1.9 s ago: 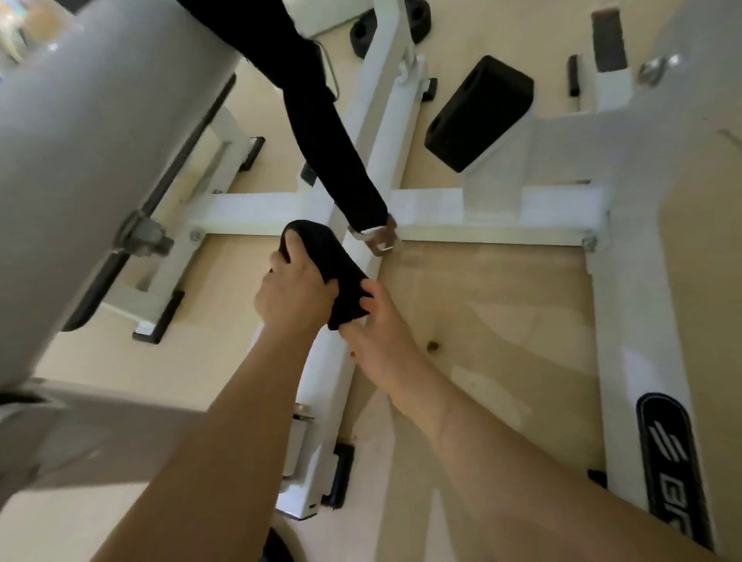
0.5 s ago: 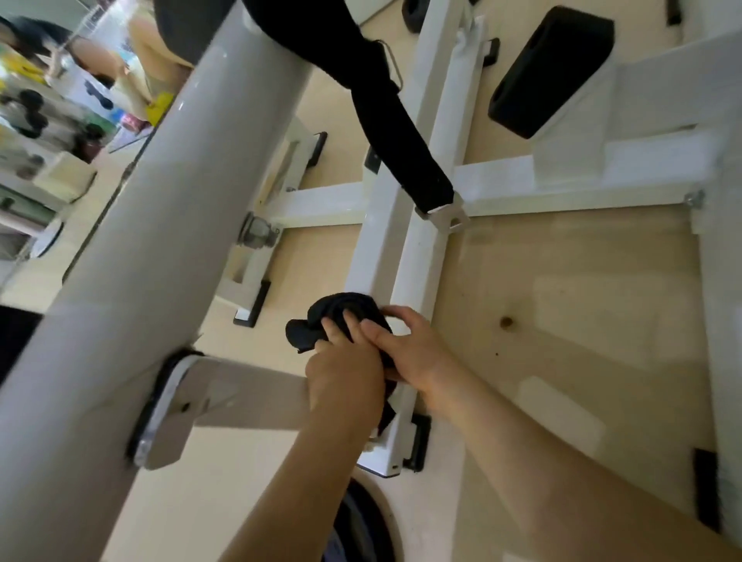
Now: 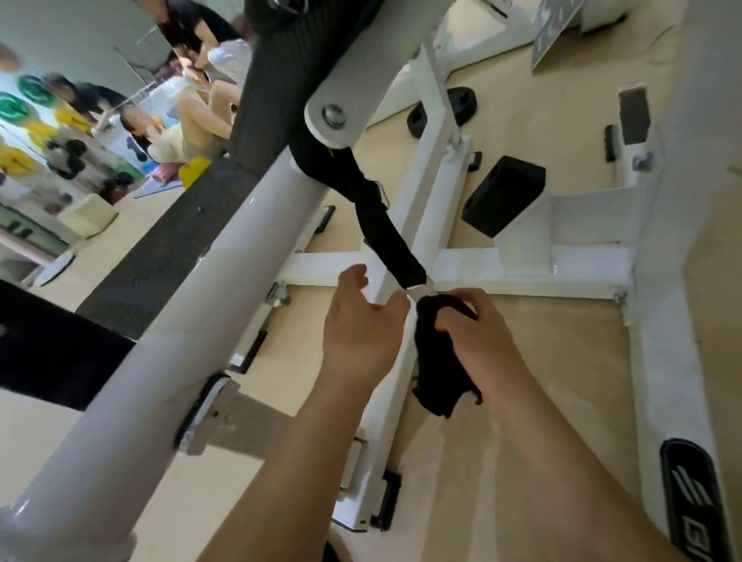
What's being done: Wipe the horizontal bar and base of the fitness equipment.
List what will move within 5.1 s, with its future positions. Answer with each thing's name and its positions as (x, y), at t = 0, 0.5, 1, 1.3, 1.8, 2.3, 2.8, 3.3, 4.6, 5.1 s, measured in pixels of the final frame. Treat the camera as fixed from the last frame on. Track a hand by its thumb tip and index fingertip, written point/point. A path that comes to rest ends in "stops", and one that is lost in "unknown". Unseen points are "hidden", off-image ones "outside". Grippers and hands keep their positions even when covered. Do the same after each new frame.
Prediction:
black cloth: (442, 353) (419, 283) (342, 234) (416, 336) (372, 333) (413, 343) (360, 339) (408, 252) (410, 374) (437, 290)
black strap with metal buckle: (371, 214) (340, 169) (251, 164) (257, 168) (257, 168) (257, 168) (257, 168) (257, 168) (257, 168) hidden
left hand: (404, 290)/(366, 262) (333, 196)/(363, 187) (280, 205)/(257, 173) (397, 289)/(395, 247) (345, 343)/(346, 323) (359, 353)/(364, 311) (378, 355)/(346, 326) (408, 261)/(375, 230) (412, 387)/(380, 353) (434, 286)/(426, 250)
right hand: (437, 311)/(437, 289) (371, 249)/(351, 246) (330, 188)/(300, 167) (386, 289)/(372, 295) (396, 319)/(390, 319) (447, 313)/(423, 312) (389, 355)/(377, 323) (420, 335)/(414, 297) (415, 385)/(420, 357) (475, 339)/(467, 307)

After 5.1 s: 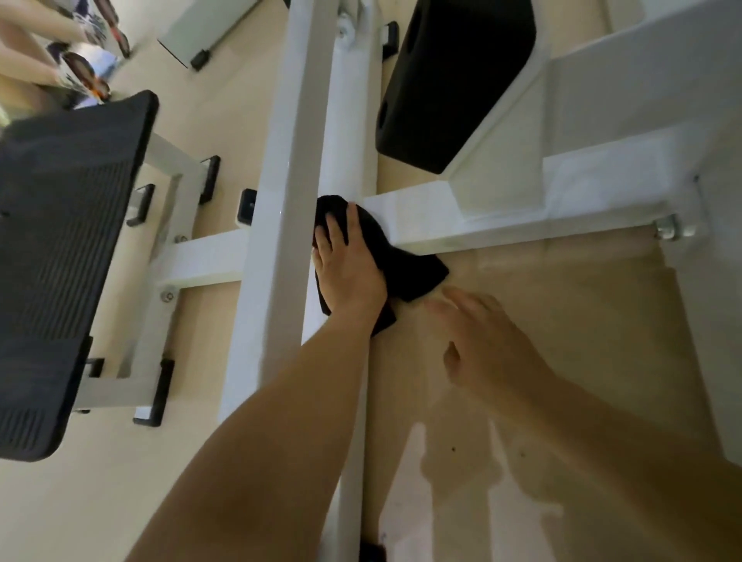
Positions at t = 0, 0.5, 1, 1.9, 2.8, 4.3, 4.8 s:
black cloth: (377, 261) (395, 260) (444, 227) (402, 265) (396, 239) (410, 271) (411, 275)
left hand: (372, 255)/(346, 204) (361, 227)/(344, 193) (439, 198)/(440, 213) (357, 227)/(373, 223) (393, 202)/(382, 190) (361, 199)/(369, 180) (418, 209)/(409, 194)
right hand: (447, 340)/(424, 289) (409, 277)/(387, 222) (447, 274)/(446, 218) (429, 227)/(422, 210) (438, 276)/(428, 211) (417, 238)/(416, 206) (431, 261)/(435, 214)

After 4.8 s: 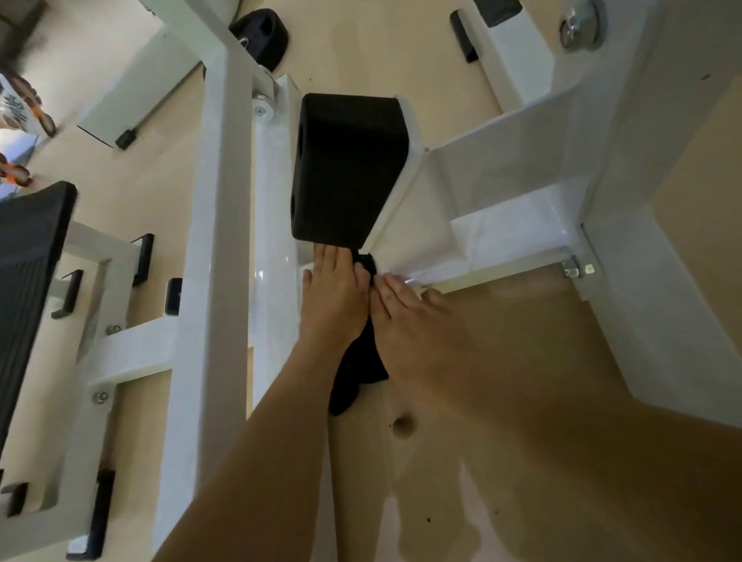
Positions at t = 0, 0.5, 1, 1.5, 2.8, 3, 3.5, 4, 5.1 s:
black cloth: (359, 336) (358, 307) (388, 298) (448, 286) outside outside (654, 362) outside outside
left hand: (354, 271)/(345, 256) (363, 280)/(342, 247) (408, 299)/(382, 258) (448, 306)/(439, 293) (736, 228)/(738, 294) outside (691, 360)/(621, 307) outside/(689, 428) outside/(707, 448)
right hand: (372, 325)/(369, 277) (372, 334)/(364, 275) (411, 322)/(394, 308) (441, 303)/(440, 248) outside outside (622, 249)/(628, 243) (719, 430)/(680, 362) (725, 457)/(635, 396)

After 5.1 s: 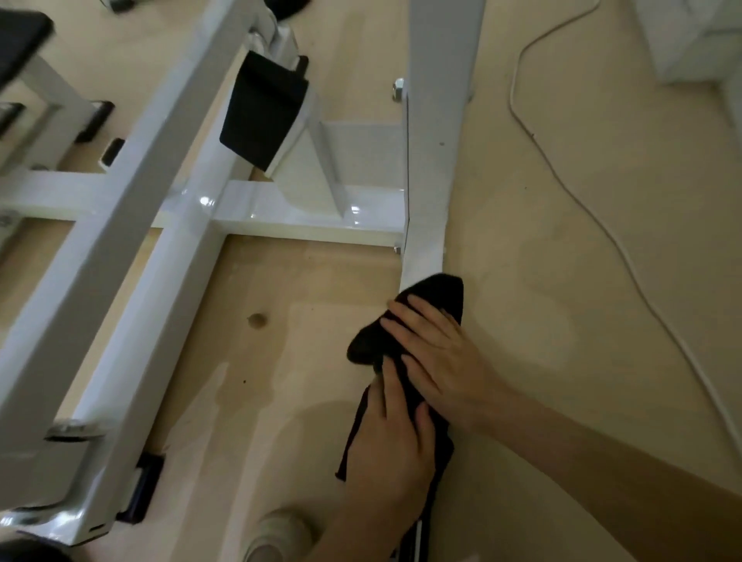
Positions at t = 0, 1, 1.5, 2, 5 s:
black cloth: (406, 371) (425, 176) (424, 197) (431, 114) (365, 135)
left hand: (443, 402)/(397, 348) (395, 133)/(418, 157) (398, 158)/(416, 164) (415, 73)/(419, 36) (327, 86)/(337, 90)
right hand: (399, 352)/(383, 320) (450, 128)/(443, 112) (449, 172)/(454, 154) (431, 104)/(449, 23) unknown

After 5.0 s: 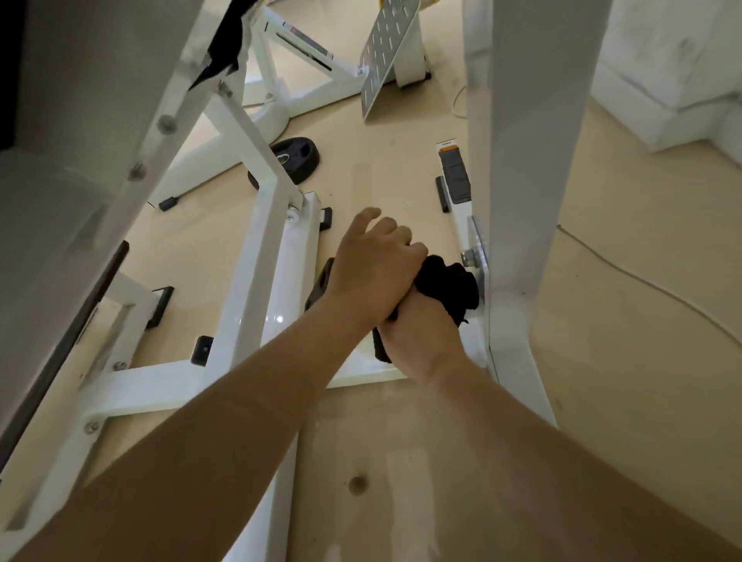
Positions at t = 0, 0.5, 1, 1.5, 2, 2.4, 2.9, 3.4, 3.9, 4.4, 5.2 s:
black cloth: (438, 292) (388, 341) (364, 367) (399, 364) (399, 286) (414, 310) (434, 315) (423, 273) (422, 292) (439, 338) (448, 350)
left hand: (394, 261)/(403, 262) (375, 346)/(381, 344) (348, 360)/(353, 352) (400, 376)/(399, 348) (417, 352)/(407, 306) (407, 284)/(402, 277) (441, 308)/(430, 295) (426, 306)/(431, 262) (451, 343)/(463, 313) (428, 378)/(439, 348) (431, 366)/(426, 326)

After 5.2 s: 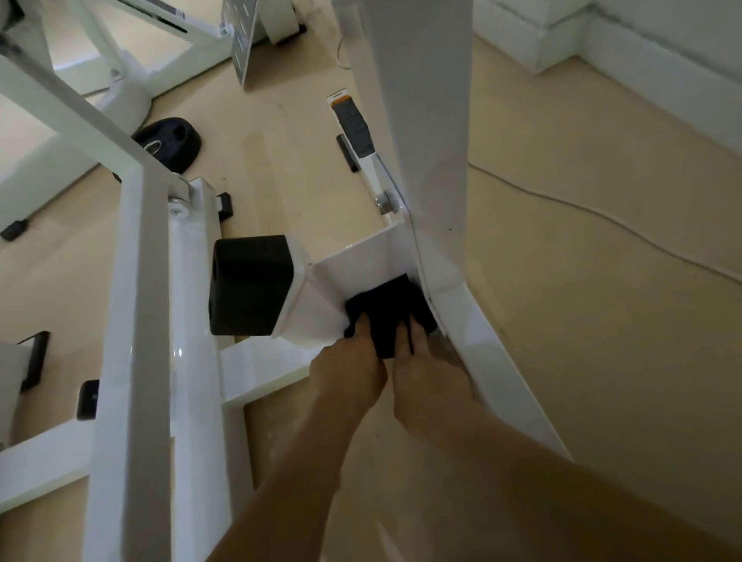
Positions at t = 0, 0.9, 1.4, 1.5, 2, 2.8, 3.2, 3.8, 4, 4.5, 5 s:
black cloth: (390, 313) (406, 308) (469, 341) (486, 351) (534, 364) (488, 306) (499, 328) (491, 327) (470, 301) (477, 270) (490, 218)
left hand: (375, 336)/(360, 294) (417, 346)/(412, 337) (493, 365)/(473, 363) (504, 383)/(475, 376) (538, 377)/(500, 366) (456, 373)/(451, 327) (524, 364)/(484, 336) (522, 372)/(486, 333) (498, 365)/(467, 329) (496, 311)/(473, 250) (485, 159)/(490, 138)
right hand: (400, 370)/(401, 309) (421, 330)/(412, 317) (478, 327)/(473, 326) (497, 338)/(499, 343) (500, 324)/(504, 319) (461, 296)/(442, 289) (484, 336)/(479, 301) (489, 323)/(469, 320) (469, 278)/(441, 285) (454, 228)/(437, 232) (437, 76)/(405, 100)

